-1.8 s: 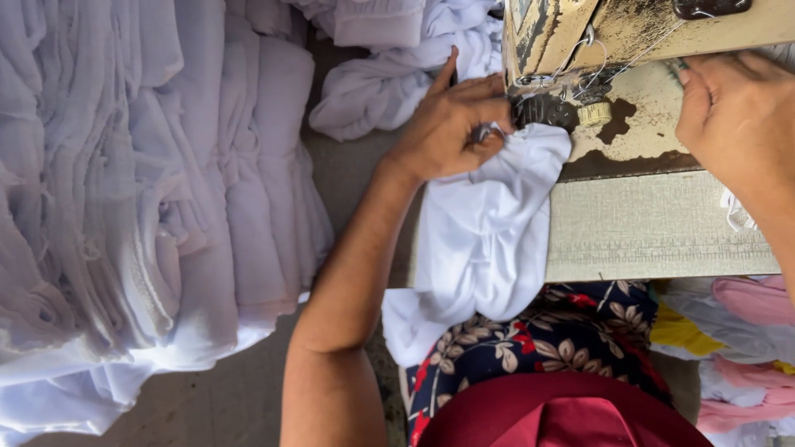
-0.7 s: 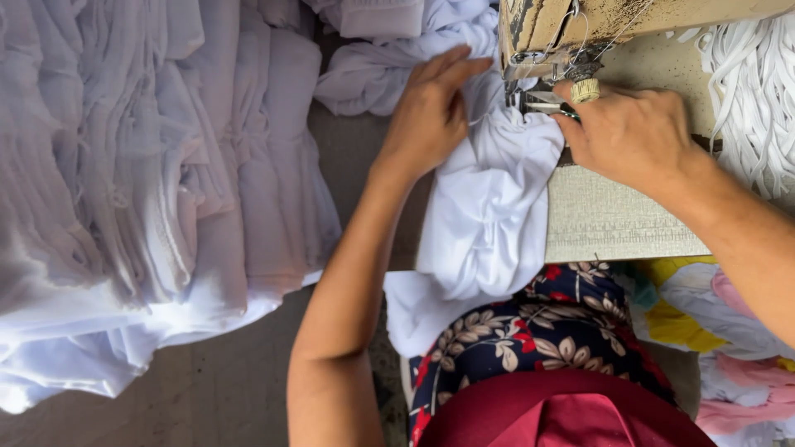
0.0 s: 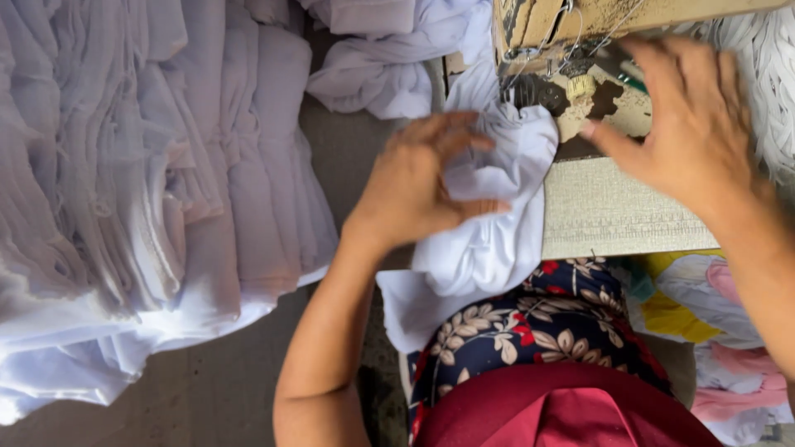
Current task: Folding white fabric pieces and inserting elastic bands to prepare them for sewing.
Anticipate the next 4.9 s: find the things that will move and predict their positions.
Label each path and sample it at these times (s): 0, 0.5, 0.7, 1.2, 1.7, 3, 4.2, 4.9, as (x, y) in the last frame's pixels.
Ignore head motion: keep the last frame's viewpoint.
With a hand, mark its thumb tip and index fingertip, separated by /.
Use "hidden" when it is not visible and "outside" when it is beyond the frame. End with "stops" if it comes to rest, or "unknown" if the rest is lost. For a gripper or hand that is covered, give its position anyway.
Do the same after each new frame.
green thread snips: (629, 77) (666, 67) stops
white fabric piece: (494, 205) (476, 182) (459, 178) (445, 178) (433, 186) (458, 145) (427, 176) (448, 147)
left hand: (505, 210)/(491, 152) (387, 244)/(410, 204) (381, 171)/(410, 137) (522, 262)/(519, 254) (521, 280)/(498, 264) (451, 158)/(451, 134) (508, 195)/(500, 183) (459, 144)/(461, 138)
right hand: (589, 131)/(629, 37) (529, 192)/(531, 185) (492, 253)/(506, 258) (553, 251)/(544, 268) (535, 253)/(525, 254) (506, 165)/(503, 126) (530, 252)/(521, 241) (519, 130)/(502, 125)

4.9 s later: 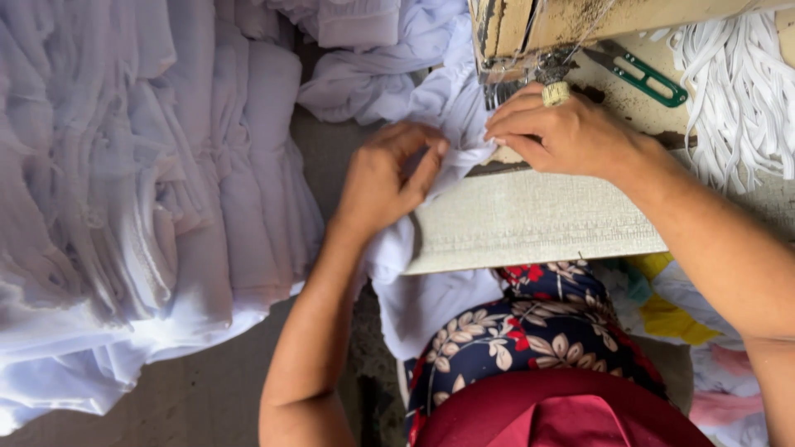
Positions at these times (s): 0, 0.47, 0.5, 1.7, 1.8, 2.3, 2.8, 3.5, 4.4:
white fabric piece: (435, 155) (427, 190) (429, 191) (425, 174) (424, 169) (420, 190) (420, 193) (417, 182) (406, 136)
left hand: (444, 152)/(447, 147) (504, 177)/(500, 152) (498, 161)/(488, 139) (483, 182)/(503, 161) (473, 170)/(495, 147) (496, 297)/(474, 298) (499, 211)/(513, 188) (484, 243)/(479, 232) (465, 124)/(471, 116)
right hand: (504, 138)/(487, 133) (489, 273)/(495, 261) (488, 276)/(494, 265) (520, 224)/(503, 219) (515, 203)/(499, 201) (515, 239)/(497, 229) (525, 276)/(509, 266) (506, 206)/(494, 201) (494, 180)/(482, 177)

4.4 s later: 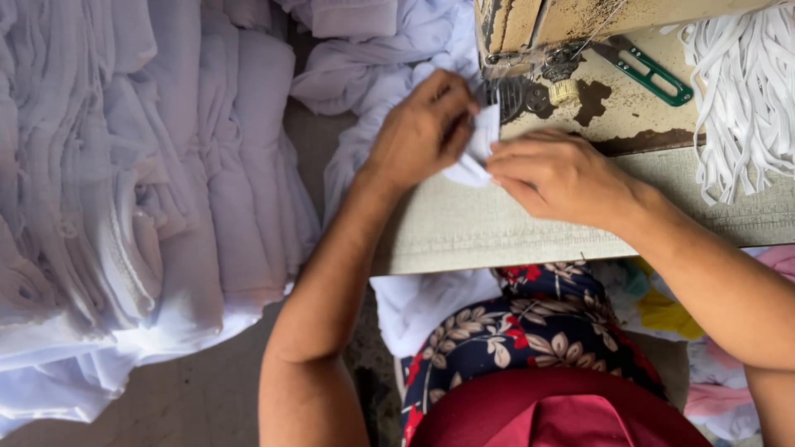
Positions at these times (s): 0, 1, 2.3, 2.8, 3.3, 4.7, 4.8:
white fabric piece: (404, 130) (367, 150) stops
white fabric piece: hidden (462, 284) (443, 287) (453, 283) (424, 299) (453, 341) (474, 345)
left hand: (466, 118)/(473, 110) (476, 280)/(445, 265) (411, 299)/(399, 291) (456, 264)/(446, 262) (333, 315)/(346, 319) (529, 443)/(582, 381) (394, 404)/(418, 348)
right hand: (496, 177)/(483, 174) (482, 289)/(469, 244) (476, 291)/(471, 240) (445, 310)/(451, 264) (486, 275)/(487, 273) (528, 362)/(506, 357) (535, 364)/(515, 359)

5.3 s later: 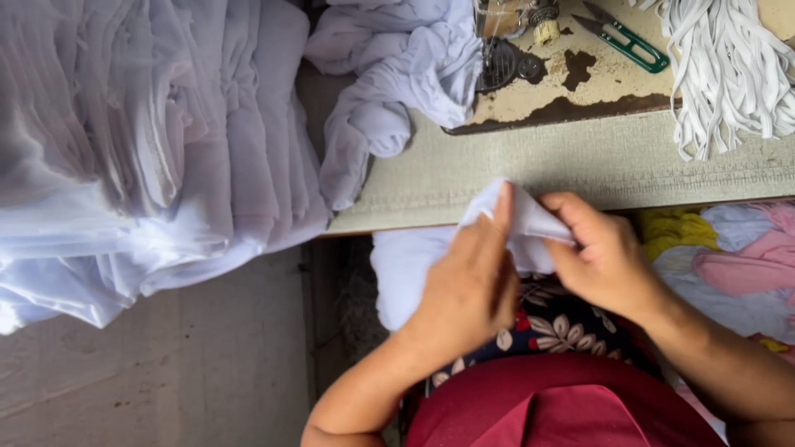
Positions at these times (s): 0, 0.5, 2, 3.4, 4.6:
white fabric piece: (509, 230) (516, 176) (507, 163) stops
white elastic band: hidden hidden (520, 147) (487, 175) (484, 120)
left hand: (508, 267)/(501, 191) (482, 92)/(487, 89) (386, 184)/(397, 201) (500, 143)/(508, 125) (464, 87)/(481, 78)
right hand: (547, 237)/(531, 211) (522, 75)/(539, 85) (653, 126)/(678, 116) (509, 146)/(506, 137) (532, 86)/(500, 81)

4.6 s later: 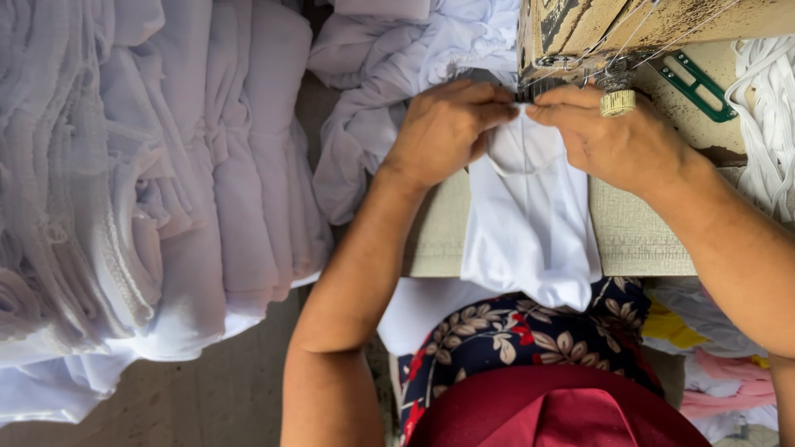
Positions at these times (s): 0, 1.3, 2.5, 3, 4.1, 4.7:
green thread snips: (689, 82) (689, 82) (579, 96) (686, 79) stops
white fabric piece: (532, 205) (538, 206) (473, 213) (487, 202) (447, 205) (457, 185)
white elastic band: (519, 171) hidden hidden (528, 120) (539, 203) hidden
left hand: (494, 120)/(516, 112) (572, 156)/(552, 88) (513, 133)/(543, 114) (507, 214)/(490, 194) (536, 317)/(543, 294) (539, 229)/(500, 206)
right hand: (574, 120)/(536, 111) outside (561, 98)/(589, 94) (521, 250)/(539, 163) (559, 263)/(555, 267) (536, 282)/(519, 278)

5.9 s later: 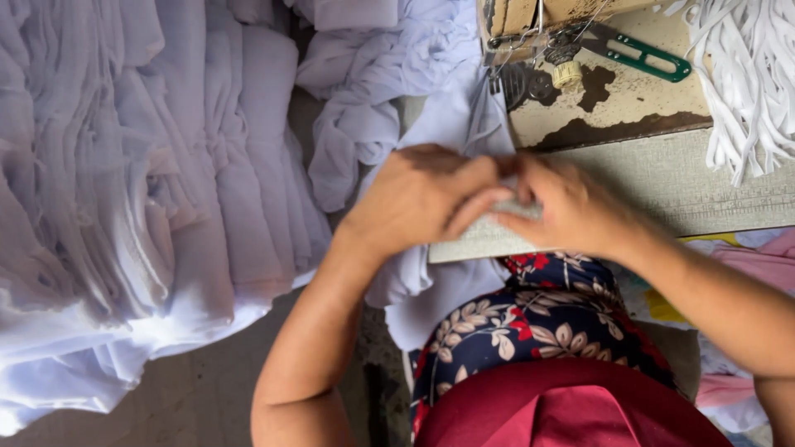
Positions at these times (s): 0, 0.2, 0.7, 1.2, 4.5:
white fabric piece: (441, 155) (447, 197) (452, 196) (441, 179) (452, 146)
left hand: (503, 200)/(492, 192) (493, 131)/(493, 112) (508, 276)/(542, 256) (496, 195)/(512, 175) (498, 118)/(490, 102)
right hand: (497, 214)/(509, 194) (497, 268)/(508, 257) (543, 244)/(534, 173) (523, 249)/(513, 242) unknown

